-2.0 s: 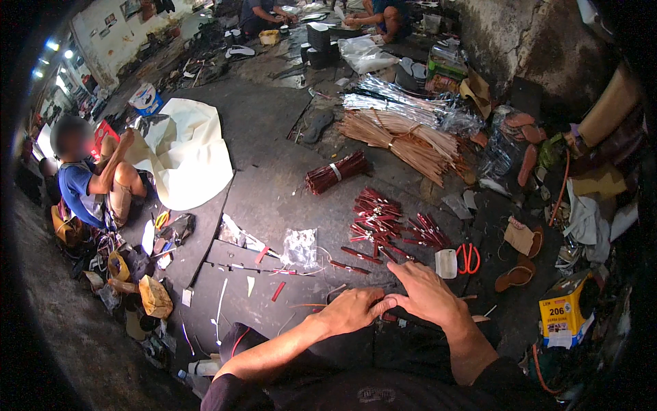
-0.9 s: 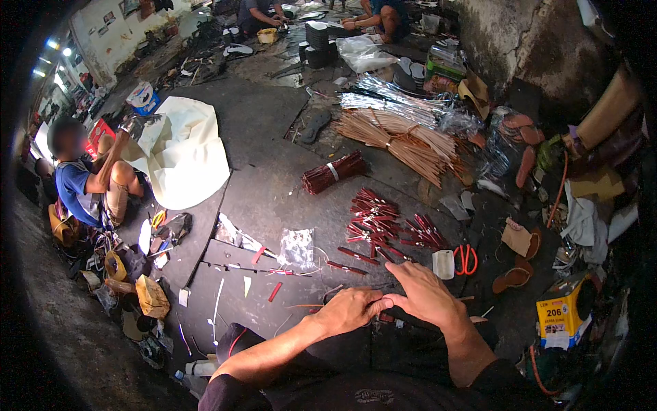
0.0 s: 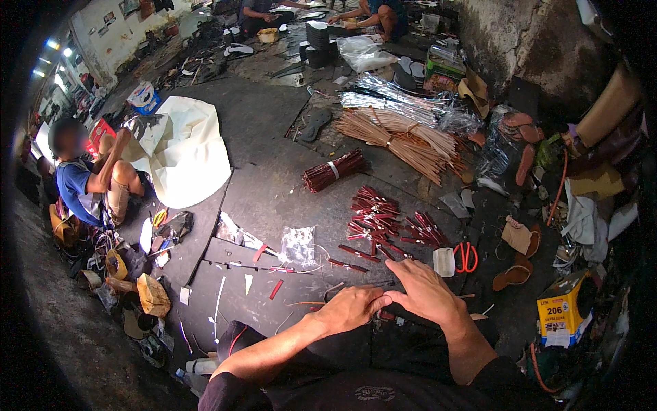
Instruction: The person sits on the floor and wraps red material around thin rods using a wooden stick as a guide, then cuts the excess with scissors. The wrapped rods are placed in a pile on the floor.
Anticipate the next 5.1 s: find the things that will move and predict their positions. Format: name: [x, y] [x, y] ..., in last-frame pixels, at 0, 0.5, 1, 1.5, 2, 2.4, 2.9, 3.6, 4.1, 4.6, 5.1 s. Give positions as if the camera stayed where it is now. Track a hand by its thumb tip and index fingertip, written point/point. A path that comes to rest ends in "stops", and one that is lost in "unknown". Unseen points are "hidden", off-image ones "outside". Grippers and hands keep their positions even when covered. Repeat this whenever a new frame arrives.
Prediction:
orange-handled scissors: [465, 253] [465, 253] [465, 253] [465, 253] [465, 253] [465, 253] [460, 252] [484, 287] [482, 289] [481, 295] [481, 295]
dark red strap with metal buckle: hidden hidden [401, 252] [401, 252] [401, 252] [401, 252] [401, 252] [401, 252] [401, 252] [401, 252] [416, 254]
left hand: [388, 301]/[383, 297] [389, 302]/[382, 297] [388, 301]/[382, 298] [348, 270]/[351, 262] [340, 260]/[337, 254] [362, 273]/[362, 266] [336, 279]/[332, 279] [336, 292]/[336, 283] [340, 289]/[337, 286] [341, 285]/[339, 284] [343, 290]/[342, 290]
right hand: [389, 296]/[395, 263] [389, 294]/[392, 260] [389, 294]/[394, 260] [429, 257]/[433, 232] [476, 185]/[476, 171] [486, 254]/[483, 251] [458, 255]/[468, 246] [474, 285]/[478, 285] [475, 291]/[486, 290] [411, 263]/[412, 256] [416, 259]/[415, 255]

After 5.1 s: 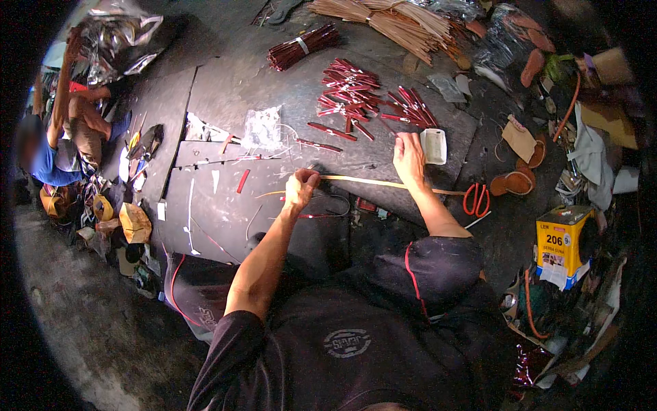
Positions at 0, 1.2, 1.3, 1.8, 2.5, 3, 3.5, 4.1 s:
long tan and red strip: [385, 184] [394, 185] [397, 185] [429, 183] [399, 186] [398, 185] [399, 185] [406, 188]
dark red strap with metal buckle: [400, 135] [343, 151] [343, 151] [343, 151] [339, 159] [334, 159] stops
left hand: [316, 176]/[316, 176] [332, 167]/[332, 164] [324, 159]/[325, 153] [325, 155]/[326, 151] [320, 162]/[320, 152] [323, 180]/[325, 158] [321, 178]/[324, 163] [343, 170]/[345, 171]
right hand: [400, 141]/[399, 136] [355, 173]/[356, 172] [361, 170]/[362, 170] [410, 177]/[405, 177] [358, 168]/[359, 168] [351, 168]/[352, 168] stops

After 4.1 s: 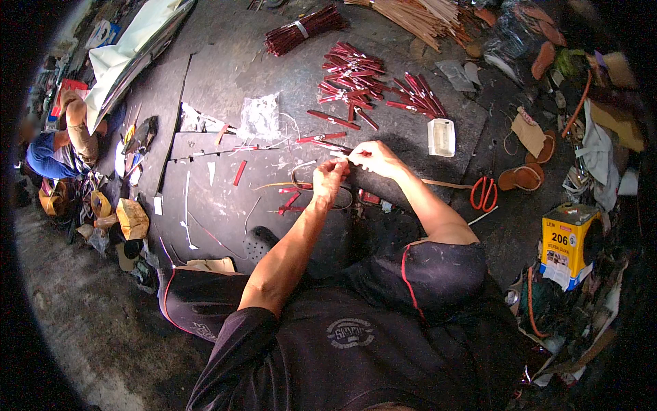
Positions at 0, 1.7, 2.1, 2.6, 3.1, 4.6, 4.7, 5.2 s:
orange-handled scissors: [485, 190] [421, 213] [377, 205] [370, 206] [371, 206] [487, 226] stops
left hand: [345, 161]/[347, 162] [350, 161]/[353, 161] [346, 157]/[349, 158] [348, 160]/[348, 160] [348, 160]/[350, 157] [385, 186]/[377, 187] stops
right hand: [354, 158]/[352, 159] [420, 213]/[423, 203] [375, 205]/[364, 208] [362, 209]/[361, 195] [360, 211]/[363, 200] [390, 173]/[381, 178] [391, 172]/[382, 177] [390, 181]/[384, 178]

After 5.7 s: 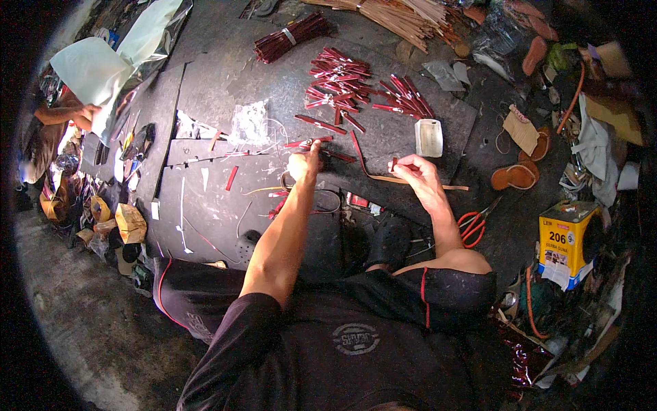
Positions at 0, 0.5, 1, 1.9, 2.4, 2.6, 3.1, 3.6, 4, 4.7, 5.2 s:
dark red strap with metal buckle: [330, 153] [323, 152] [335, 122] [188, 97] [196, 106] [197, 106] [205, 114] [207, 114] [204, 116] [207, 113] [211, 112]
small dark red strip loop: [392, 164] [428, 112] [424, 32] [231, 91] [245, 100] [247, 100] [250, 107] [252, 109] [253, 104] hidden hidden
left hand: [318, 143]/[313, 159] [315, 144]/[310, 149] [318, 116]/[320, 118] [196, 98]/[223, 85] [208, 108]/[228, 91] [214, 111]/[231, 93] [232, 119]/[234, 101] [227, 119]/[236, 101] [225, 116]/[235, 102] [225, 112]/[233, 104] [215, 115]/[239, 100]
right hand: [396, 168]/[394, 166] [439, 114]/[434, 110] [430, 29]/[424, 31] [239, 88]/[244, 90] [246, 95]/[255, 98] [247, 96]/[257, 99] [251, 103]/[260, 104] [253, 106]/[259, 109] [257, 100]/[264, 105] [267, 65]/[269, 75] [265, 91]/[271, 96]

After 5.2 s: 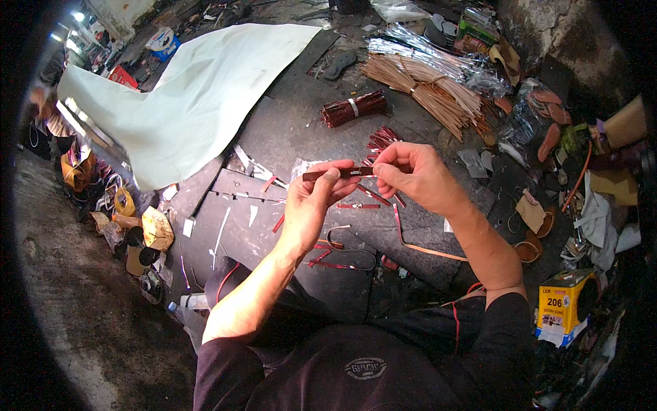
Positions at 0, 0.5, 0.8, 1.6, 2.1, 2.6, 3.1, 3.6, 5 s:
dark red strap with metal buckle: [347, 173] [349, 179] [351, 181] [346, 175] [347, 173] [372, 169] [366, 189] [365, 182] [358, 168]
left hand: [332, 171]/[348, 164] [348, 180]/[355, 167] [355, 182]/[356, 172] [342, 174]/[343, 166] [342, 173]/[343, 165] [331, 176]/[333, 151] [365, 201]/[359, 188] [357, 192]/[355, 186] [352, 177]/[353, 174]
right hand: [378, 167]/[376, 170] [371, 178]/[371, 178] [369, 178]/[369, 180] [394, 157]/[392, 166] [383, 175]/[380, 164] [390, 174]/[381, 164] [385, 189]/[373, 180] [396, 165]/[394, 149] [392, 172]/[399, 162]

